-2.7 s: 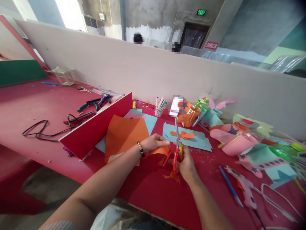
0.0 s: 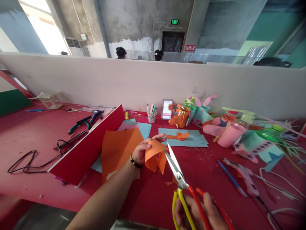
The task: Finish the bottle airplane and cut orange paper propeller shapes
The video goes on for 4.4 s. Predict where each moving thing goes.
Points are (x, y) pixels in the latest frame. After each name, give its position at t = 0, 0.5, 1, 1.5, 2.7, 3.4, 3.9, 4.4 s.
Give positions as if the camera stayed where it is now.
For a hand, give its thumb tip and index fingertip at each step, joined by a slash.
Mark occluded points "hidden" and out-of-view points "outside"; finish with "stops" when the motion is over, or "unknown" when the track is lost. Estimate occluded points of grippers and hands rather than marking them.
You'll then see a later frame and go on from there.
scissors with red and yellow handles: (182, 183) (183, 179) (184, 181) (186, 184) (190, 152) (201, 140) (205, 141) (207, 142)
orange paper strip: (156, 154) (158, 156) (159, 157) (160, 161) (162, 170) (178, 149) (181, 151) (179, 153)
left hand: (151, 146)/(152, 147) (153, 153)/(155, 153) (159, 153)/(160, 153) (158, 159)/(156, 160) (163, 169)/(158, 168) (162, 139)/(160, 138) (177, 151)/(172, 148) (171, 150)/(171, 150)

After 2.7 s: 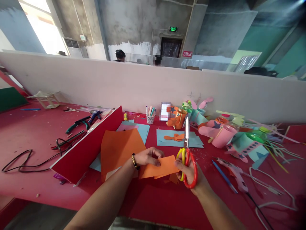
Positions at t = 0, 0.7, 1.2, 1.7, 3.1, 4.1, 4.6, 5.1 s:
scissors with red and yellow handles: (186, 150) (196, 140) (200, 141) (202, 141) (185, 144) (190, 144) (195, 143) (189, 146)
orange paper strip: (161, 167) (175, 149) (178, 151) (176, 152) (174, 159) (174, 158) (176, 147) (170, 150)
left hand: (162, 167)/(157, 166) (160, 138)/(159, 138) (174, 150)/(170, 147) (169, 149)/(169, 150) (173, 155)/(170, 156) (166, 153)/(165, 156) (167, 142)/(163, 146) (172, 152)/(171, 141)
right hand: (176, 162)/(180, 160) (183, 149)/(189, 146) (186, 149)/(192, 146) (187, 151)/(192, 147) (177, 157)/(183, 151) (181, 155)/(185, 151) (183, 150)/(189, 148) (179, 154)/(182, 152)

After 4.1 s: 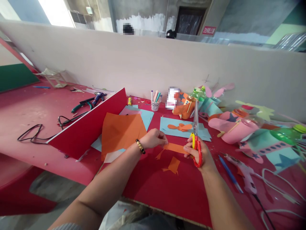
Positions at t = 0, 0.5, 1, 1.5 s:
orange paper strip: (175, 148) (179, 138) (171, 140) (174, 138)
left hand: (167, 143)/(166, 145) (169, 131)/(165, 135) (173, 142)/(174, 130) (172, 135)/(168, 135)

